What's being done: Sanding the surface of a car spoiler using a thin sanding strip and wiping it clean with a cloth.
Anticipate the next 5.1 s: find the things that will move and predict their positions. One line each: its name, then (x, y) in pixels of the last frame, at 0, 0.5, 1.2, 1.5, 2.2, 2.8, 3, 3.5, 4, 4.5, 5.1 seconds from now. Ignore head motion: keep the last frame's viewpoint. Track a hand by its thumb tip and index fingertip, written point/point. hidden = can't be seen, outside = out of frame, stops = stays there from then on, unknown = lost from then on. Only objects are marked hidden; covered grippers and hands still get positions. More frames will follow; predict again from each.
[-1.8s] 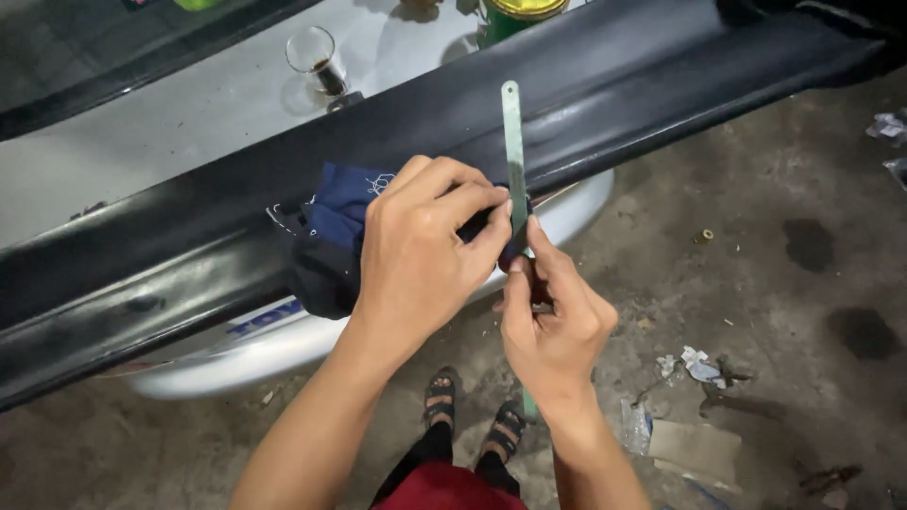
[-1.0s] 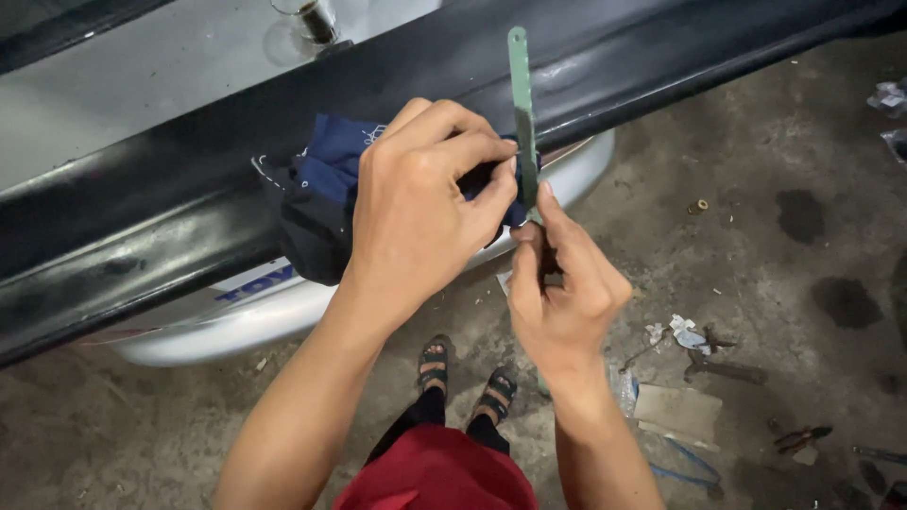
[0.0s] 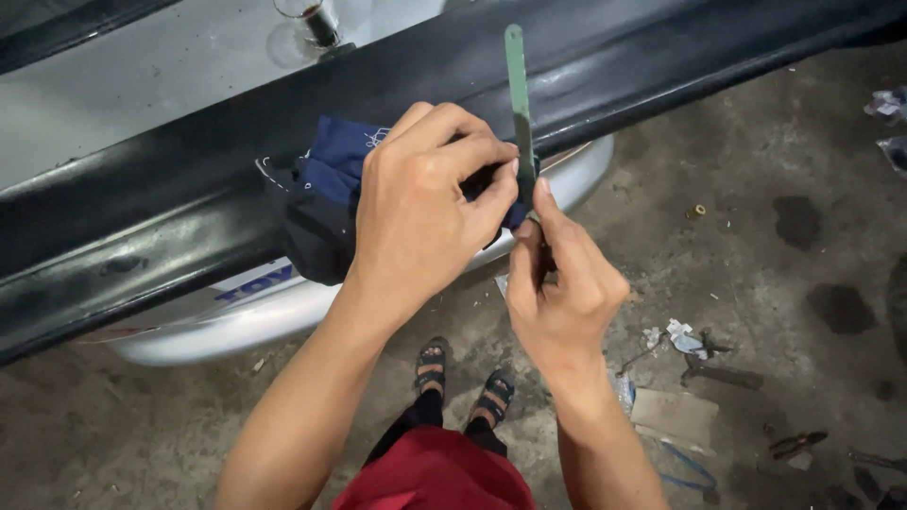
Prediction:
green hacksaw blade: (529, 198) (526, 201) (522, 222) (513, 216) (577, 228) (632, 235) (628, 230) (518, 212) (501, 203) stops
navy and black cloth: (354, 191) (356, 195) (331, 209) (329, 208) (330, 213) (251, 254) (321, 220) (279, 231) (284, 216) stops
left hand: (507, 156)/(513, 156) (506, 159)/(510, 159) (483, 166)/(484, 163) (478, 166)/(482, 168) (490, 163)/(485, 169) (378, 206)/(372, 213) (493, 167)/(482, 169) (443, 173)/(428, 176) (457, 152)/(480, 146) (460, 150)/(473, 144) (437, 160)/(477, 145)
right hand: (537, 223)/(542, 188) (536, 225)/(539, 189) (533, 239)/(534, 210) (521, 233)/(523, 201) (572, 250)/(595, 214) (623, 261)/(648, 228) (618, 259)/(643, 223) (518, 224)/(538, 178) (512, 216)/(508, 176) stops

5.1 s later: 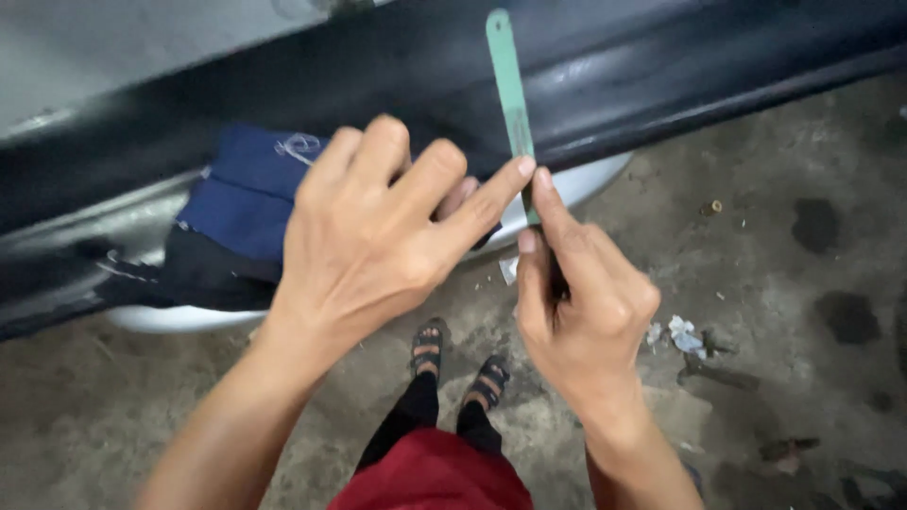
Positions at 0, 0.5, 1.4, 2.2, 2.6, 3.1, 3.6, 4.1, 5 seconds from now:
green hacksaw blade: (531, 210) (530, 213) (530, 213) (486, 242) (474, 240) (473, 245) (510, 247) (467, 238) (467, 237)
navy and black cloth: (276, 220) (277, 224) (270, 223) (185, 260) (214, 242) (218, 248) (210, 255) (217, 250) (221, 248)
left hand: (467, 164)/(519, 148) (475, 171)/(523, 155) (473, 169)/(523, 153) (387, 205)/(367, 209) (433, 178)/(446, 172) (400, 175)/(446, 181) (408, 192)/(415, 166) (398, 184)/(431, 178) (403, 181)/(433, 177)
right hand: (540, 229)/(543, 180) (538, 232)/(540, 181) (536, 234)/(539, 181) (491, 264)/(496, 218) (487, 258)/(480, 212) (485, 263)/(478, 213) (509, 267)/(548, 205) (472, 252)/(471, 197) (470, 251)/(472, 196)

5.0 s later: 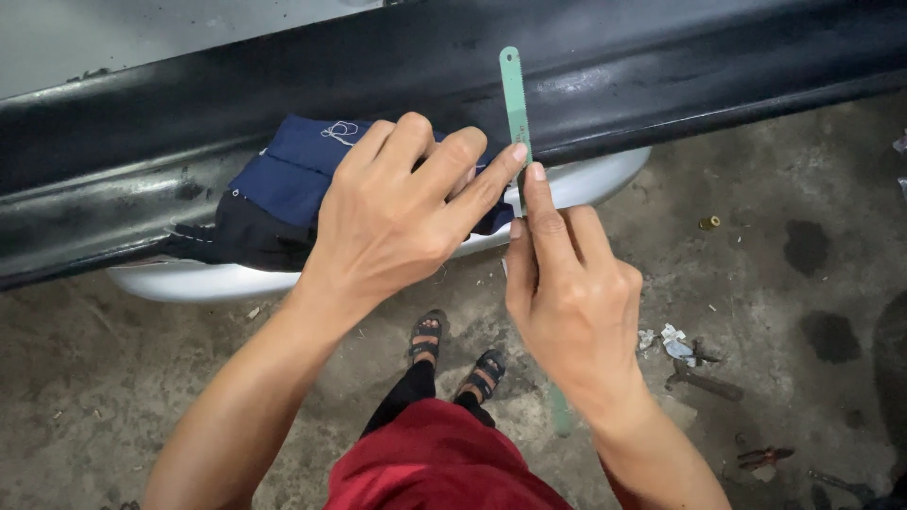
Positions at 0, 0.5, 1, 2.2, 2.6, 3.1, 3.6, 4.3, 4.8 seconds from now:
green hacksaw blade: (524, 207) (533, 206) (502, 228) (142, 289) (77, 275) (19, 283) (57, 296) (164, 268) (144, 280)
navy and black cloth: (317, 194) (328, 194) (249, 221) outside outside outside outside outside outside
left hand: (483, 147)/(511, 146) (500, 147)/(518, 146) (400, 191)/(393, 173) (10, 259)/(18, 262) outside outside outside (28, 281)/(20, 280) (67, 267)/(64, 267)
right hand: (524, 220)/(535, 169) (535, 218)/(541, 166) (503, 227)/(504, 180) (137, 271)/(107, 224) (70, 267)/(41, 222) (10, 273)/outside (49, 283)/(14, 246) (162, 254)/(136, 215) (146, 259)/(106, 225)

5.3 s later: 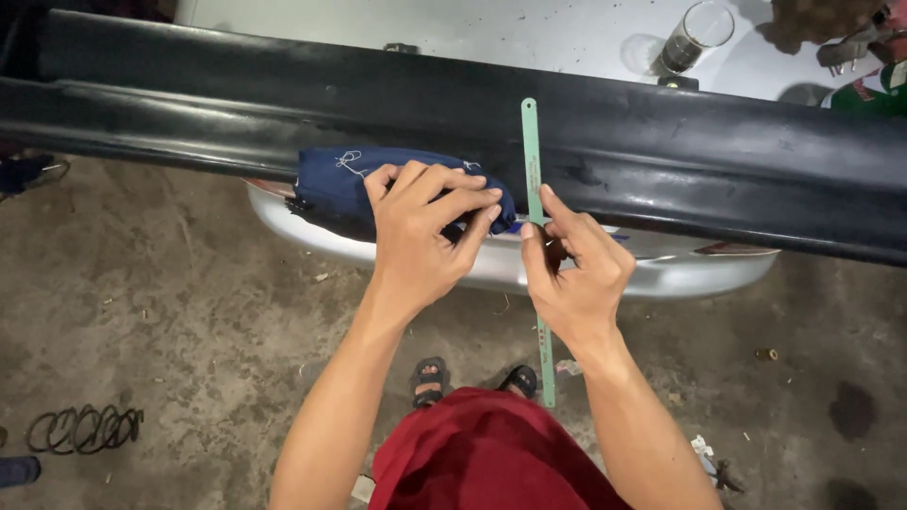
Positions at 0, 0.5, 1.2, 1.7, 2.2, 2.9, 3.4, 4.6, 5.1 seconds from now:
green hacksaw blade: (537, 232) (539, 236) (537, 238) (537, 239) (539, 239) (616, 251) (680, 258) (899, 319) outside
navy and black cloth: (390, 194) (393, 196) (392, 198) (391, 198) (392, 202) (406, 203) (539, 207) (715, 216) (888, 239)
left hand: (496, 203)/(496, 204) (503, 203)/(495, 205) (504, 199)/(494, 203) (504, 202)/(495, 202) (505, 203)/(499, 203) (506, 204)/(504, 191) (659, 222)/(657, 191) (799, 257)/(835, 227) outside
right hand: (537, 219)/(542, 189) (535, 220)/(543, 189) (534, 222)/(541, 193) (536, 223)/(542, 192) (537, 224)/(544, 193) (618, 238)/(636, 208) (682, 245)/(711, 217) (899, 311)/outside outside

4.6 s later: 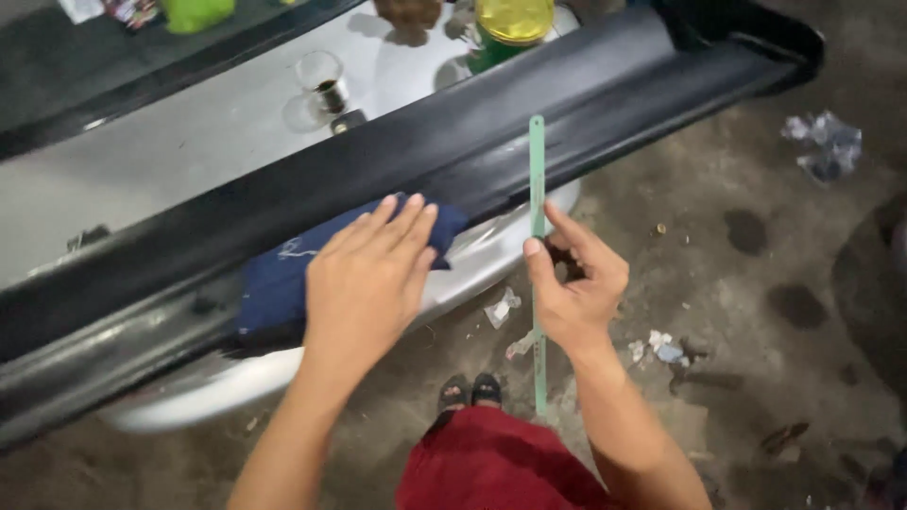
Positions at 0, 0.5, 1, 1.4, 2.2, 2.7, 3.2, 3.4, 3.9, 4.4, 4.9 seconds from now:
green hacksaw blade: (539, 245) (653, 188) (815, 102) (804, 97) (785, 104) (778, 100) (785, 97) (784, 89) (665, 151) (328, 306) outside
navy and black cloth: (329, 266) (497, 185) (645, 117) (689, 103) (657, 115) (667, 114) (665, 120) (660, 123) (475, 224) (137, 416) outside
left hand: (429, 249)/(435, 210) (606, 161)/(613, 126) (771, 76)/(762, 58) (823, 68)/(779, 64) (746, 95)/(761, 66) (762, 87)/(766, 70) (765, 83)/(765, 75) (762, 93)/(768, 70) (577, 170)/(564, 178) (234, 333)/(219, 345) outside
right hand: (535, 238)/(552, 208) (651, 179)/(677, 148) (815, 96)/(849, 65) (802, 96)/(826, 64) (778, 98)/(801, 73) (776, 96)/(794, 75) (778, 91)/(798, 73) (786, 95)/(794, 76) (661, 157)/(671, 129) (321, 313)/(313, 277) outside

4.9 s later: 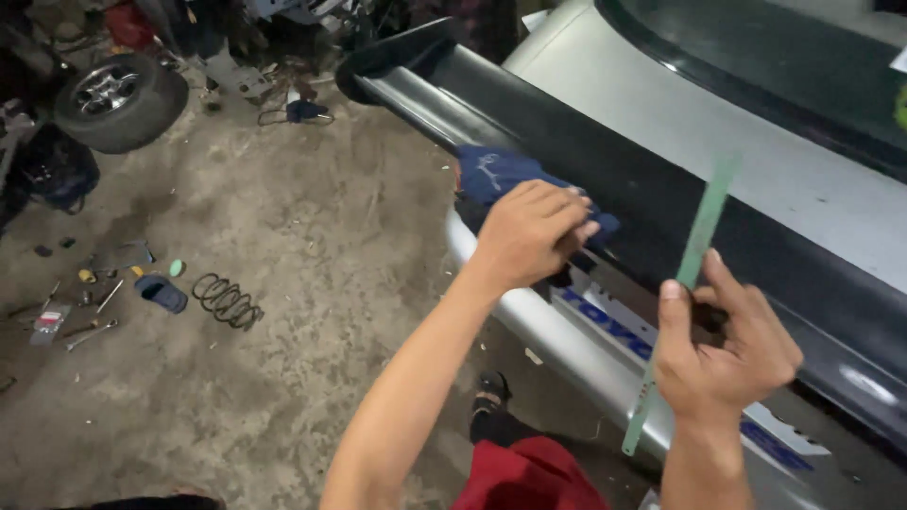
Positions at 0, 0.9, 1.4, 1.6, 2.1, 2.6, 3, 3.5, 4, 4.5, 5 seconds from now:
green hacksaw blade: (685, 286) (454, 114) (481, 113) (487, 118) (512, 124) (531, 153) (449, 119) (518, 225) (593, 287) (849, 454) (873, 461)
navy and black cloth: (517, 201) (367, 111) (424, 93) (451, 105) (462, 105) (478, 77) (407, 91) (400, 84) (515, 163) (708, 296) (741, 318)
left hand: (595, 222)/(583, 220) (402, 99)/(404, 82) (447, 45)/(428, 7) (483, 100)/(448, 72) (492, 103)/(459, 104) (463, 91)/(483, 56) (407, 112)/(423, 88) (410, 117)/(418, 90) (562, 218)/(581, 203) (794, 384)/(818, 369) (805, 394)/(824, 387)
right hand: (679, 278)/(706, 255) (457, 103)/(470, 80) (485, 103)/(504, 82) (492, 108)/(512, 86) (514, 115)/(538, 93) (533, 143)/(558, 127) (452, 108)/(467, 87) (523, 220)/(542, 207) (600, 282)/(627, 269) (856, 443)/outside (878, 450)/outside

